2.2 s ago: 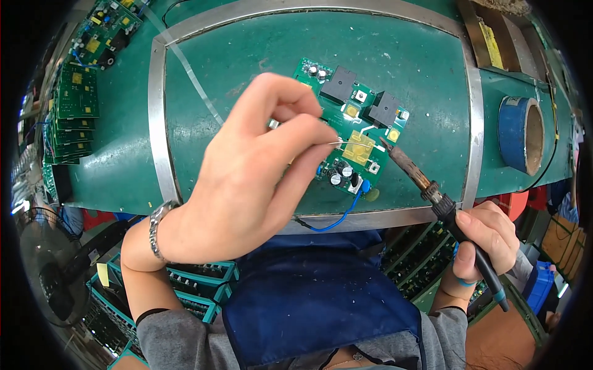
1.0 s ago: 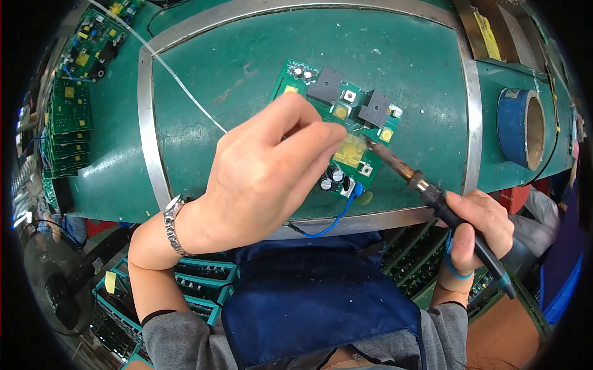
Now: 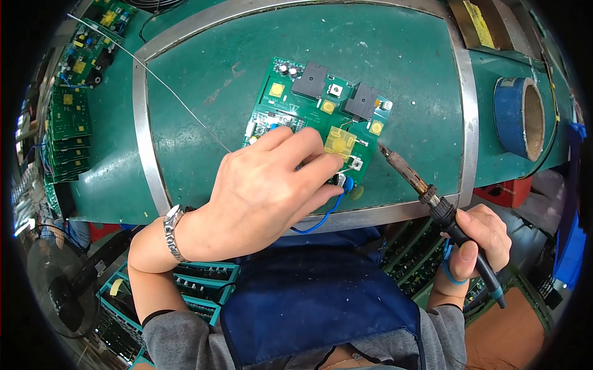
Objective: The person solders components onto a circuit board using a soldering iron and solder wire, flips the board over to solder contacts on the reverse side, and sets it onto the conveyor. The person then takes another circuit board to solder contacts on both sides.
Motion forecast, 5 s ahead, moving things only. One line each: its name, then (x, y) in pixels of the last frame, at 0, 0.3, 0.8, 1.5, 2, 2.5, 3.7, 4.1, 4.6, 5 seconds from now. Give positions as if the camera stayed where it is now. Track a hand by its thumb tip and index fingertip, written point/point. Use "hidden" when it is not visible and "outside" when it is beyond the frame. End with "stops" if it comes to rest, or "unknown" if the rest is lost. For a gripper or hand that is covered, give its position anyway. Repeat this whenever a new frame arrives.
green circuit board with blue lead: (317, 122) (305, 103) (297, 103) (297, 103) (297, 103) (300, 111) (310, 142) (310, 118) (314, 125) (314, 125)
soldering iron: (441, 211) (443, 218) (421, 165) (421, 151) (442, 174) (529, 191) (529, 213) (509, 215) (401, 210) (391, 201)
solder wire: (193, 115) (177, 96) (164, 139) (176, 131) (158, 122) (170, 108) (152, 138) (165, 57) (145, 113) (162, 107)
left hand: (324, 188)/(336, 160) (279, 172)/(303, 142) (281, 170)/(291, 154) (289, 170)/(301, 151) (256, 170)/(267, 134) (259, 164)/(270, 147) (266, 189)/(296, 181) (294, 65)/(298, 48) (268, 146)/(267, 136) (279, 145)/(286, 128)
right hand: (461, 248)/(459, 212) (463, 255)/(461, 216) (448, 182)/(431, 152) (452, 172)/(431, 140) (486, 204)/(463, 165) (528, 228)/(538, 203) (526, 243)/(537, 216) (507, 257)/(522, 223) (420, 237)/(423, 204) (408, 226)/(408, 196)

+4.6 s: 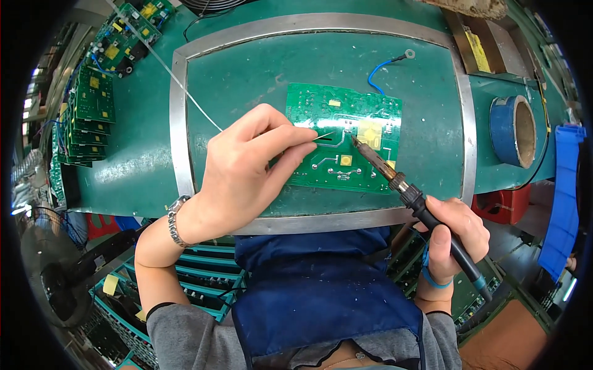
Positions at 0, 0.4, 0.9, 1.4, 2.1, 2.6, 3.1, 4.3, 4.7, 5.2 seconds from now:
soldering iron: (417, 203) (408, 196) (406, 203) (405, 199) (395, 207) (379, 206) (406, 213) (381, 205) (404, 211) (400, 220)
solder wire: (195, 102) (209, 101) (216, 102) (220, 101) (201, 109) (190, 109) (208, 153) (176, 131) (190, 131) (204, 130)
left hand: (305, 147)/(307, 138) (313, 148)/(324, 132) (314, 149)/(328, 135) (318, 154)/(329, 139) (297, 163)/(310, 147) (282, 158)/(293, 141) (289, 200)/(304, 192) (276, 157)/(284, 143) (285, 166)/(297, 154) (300, 178)/(315, 161)
right hand: (434, 225)/(434, 198) (423, 215)/(422, 190) (416, 227)/(419, 202) (417, 222)/(420, 197) (406, 226)/(406, 201) (389, 220)/(388, 195) (425, 241)/(424, 210) (393, 222)/(392, 197) (423, 235)/(418, 208) (417, 240)/(414, 215)

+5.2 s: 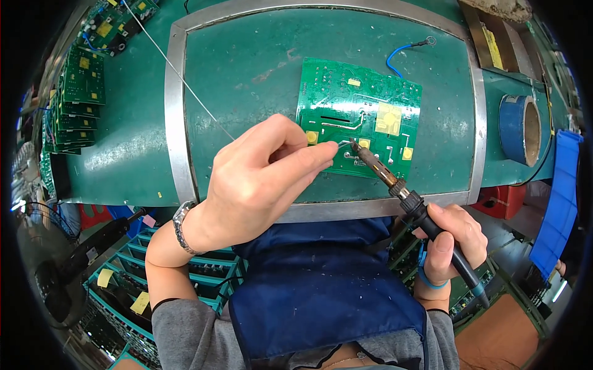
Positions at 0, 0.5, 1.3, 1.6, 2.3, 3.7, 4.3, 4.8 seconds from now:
soldering iron: (417, 211) (402, 213) (388, 222) (404, 221) (421, 221) (414, 222) (420, 223) (425, 223)
solder wire: (204, 107) (197, 110) (188, 110) (192, 112) (205, 144) (211, 122) (223, 118) (230, 114)
left hand: (311, 163)/(331, 145) (307, 163)/(318, 147) (293, 153)/(307, 140) (298, 164)/(312, 151) (316, 202)/(329, 195) (321, 176)/(335, 162) (326, 176)/(346, 162) (331, 177)/(352, 163)
right hand: (434, 232)/(431, 206) (417, 236)/(417, 209) (400, 249)/(406, 222) (415, 247)/(419, 220) (437, 247)/(438, 220) (425, 247)/(429, 221) (434, 247)/(436, 222) (440, 248)/(440, 223)

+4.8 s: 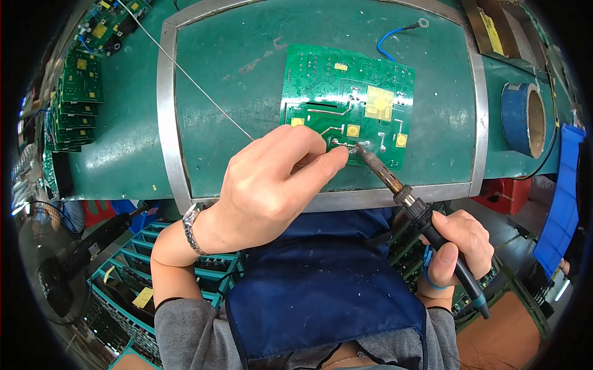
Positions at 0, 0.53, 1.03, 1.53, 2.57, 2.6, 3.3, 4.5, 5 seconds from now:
soldering iron: (421, 216) (419, 215) (427, 216) (427, 216) (440, 210) (440, 210) (439, 217) (453, 201) (456, 214)
solder wire: (217, 105) (226, 104) (223, 102) (216, 100) (239, 93) (239, 93) (237, 95) (253, 71) (247, 79)
left hand: (322, 167)/(341, 152) (326, 165)/(347, 149) (323, 168)/(344, 151) (326, 162)/(346, 143) (354, 154)/(371, 140) (354, 156)/(371, 142) (349, 163)/(368, 149) (358, 139)/(388, 127) (354, 165)/(388, 140)
right hand: (436, 243)/(437, 216) (437, 241)/(438, 215) (443, 244)/(446, 214) (443, 246)/(444, 217) (456, 240)/(455, 208) (456, 240)/(455, 209) (460, 249)/(456, 217) (475, 226)/(468, 196) (480, 244)/(472, 212)

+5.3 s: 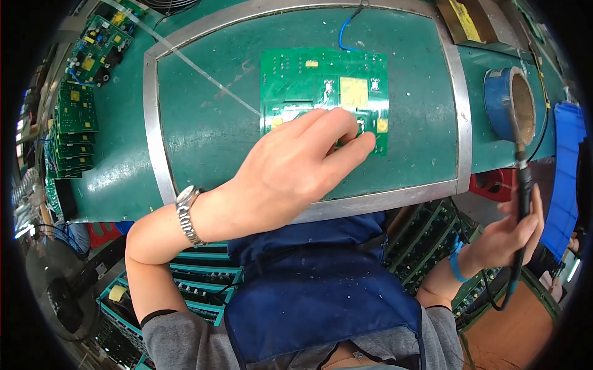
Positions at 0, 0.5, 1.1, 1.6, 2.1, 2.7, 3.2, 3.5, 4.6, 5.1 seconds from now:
soldering iron: (523, 185) (531, 170) (472, 153) (418, 127) (428, 133) (423, 137) (453, 198) (465, 193) (460, 210) (448, 202)
solder wire: (224, 89) (139, 82) (155, 91) (160, 87) (159, 78) (155, 59) (213, 116) (219, 77) (228, 86) (227, 97)
left hand: (338, 166)/(369, 139) (266, 80)/(274, 65) (252, 73)/(253, 64) (257, 74)/(258, 67) (253, 74)/(255, 62) (258, 81)/(266, 66) (324, 188)/(344, 170) (316, 150)/(339, 131) (335, 158)/(351, 146) (339, 155)/(355, 143)
right hand: (534, 212)/(534, 184) (540, 188)/(539, 170) (493, 209)/(489, 146) (385, 154)/(407, 127) (385, 167)/(417, 142) (386, 174)/(416, 145) (474, 234)/(467, 192) (484, 231)/(475, 191) (492, 233)/(475, 205) (480, 215)/(464, 197)

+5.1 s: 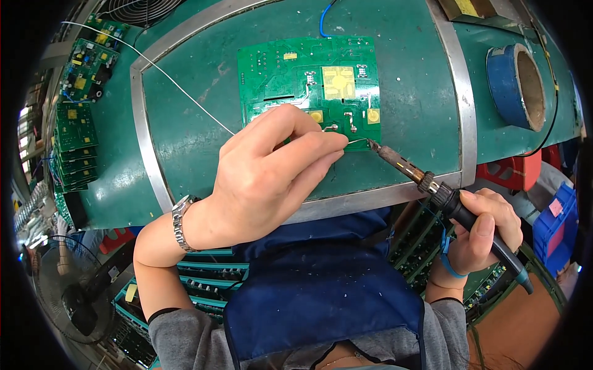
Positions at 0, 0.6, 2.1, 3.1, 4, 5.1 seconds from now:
green circuit board with blue lead: (310, 92) (310, 92) (310, 92) (317, 95) (342, 123) (345, 123)
soldering iron: (448, 202) (459, 206) (534, 183) (531, 164) (486, 122) (474, 110)
solder wire: (198, 105) (200, 105) (143, 72) (153, 89) (209, 24) (214, 31)
left hand: (324, 153)/(339, 139) (323, 151)/(340, 138) (252, 99)/(264, 79) (245, 76)/(248, 65) (329, 62)/(326, 53) (334, 62)/(337, 54)
right hand: (485, 219)/(468, 195) (494, 227)/(476, 202) (546, 208)/(543, 185) (548, 200)/(545, 172) (533, 127)/(500, 111) (519, 98)/(487, 96)

